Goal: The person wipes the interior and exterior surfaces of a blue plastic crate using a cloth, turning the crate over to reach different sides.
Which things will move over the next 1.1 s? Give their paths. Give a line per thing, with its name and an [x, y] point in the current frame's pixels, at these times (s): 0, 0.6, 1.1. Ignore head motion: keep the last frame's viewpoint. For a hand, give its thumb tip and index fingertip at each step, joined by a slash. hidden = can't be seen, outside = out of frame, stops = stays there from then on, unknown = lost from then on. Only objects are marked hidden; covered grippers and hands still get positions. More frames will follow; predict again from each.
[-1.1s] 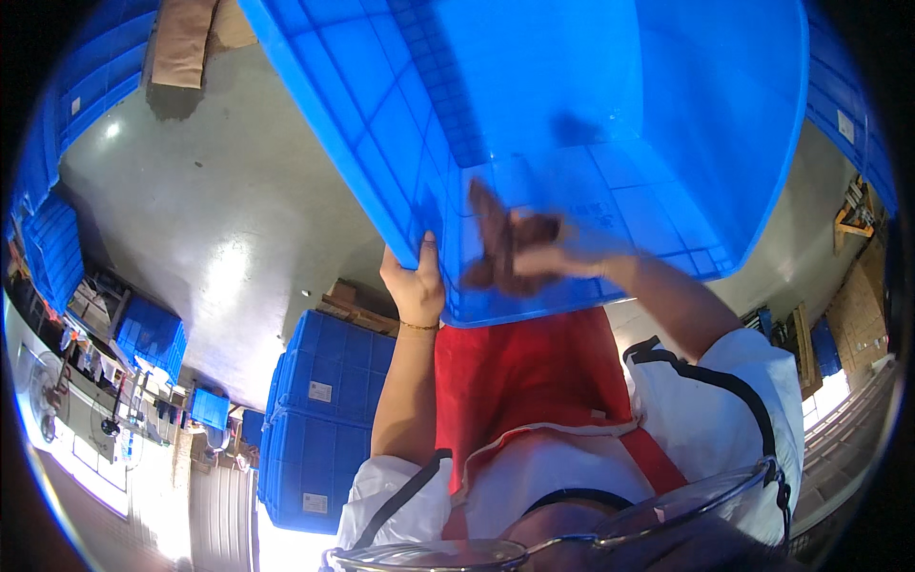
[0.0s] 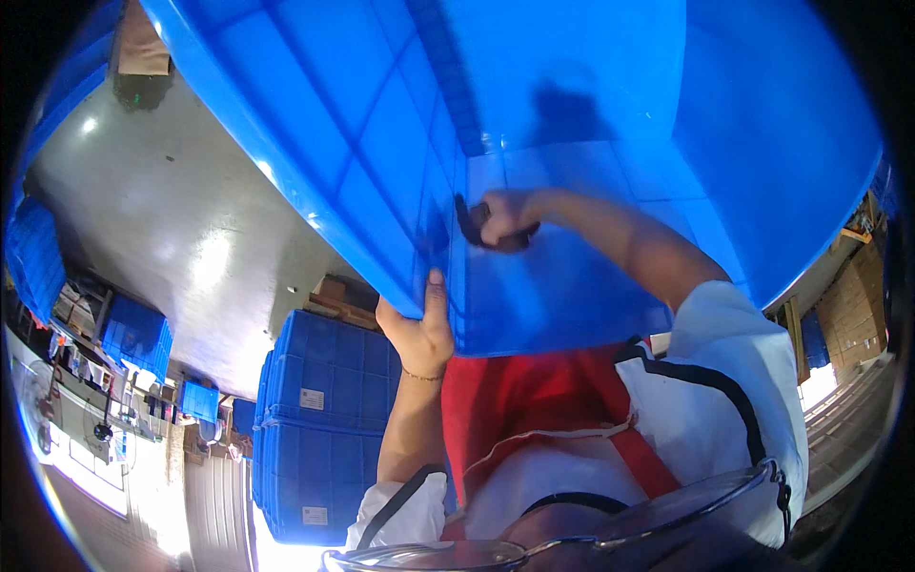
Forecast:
blue plastic crate: [536, 136] [505, 132] [568, 121]
brown cloth: [483, 229] [469, 158] [475, 402]
left hand: [436, 271]/[433, 275] [435, 278]/[436, 286] [419, 262]/[413, 254]
right hand: [493, 234]/[494, 230] [472, 187]/[482, 183] [503, 424]/[496, 410]

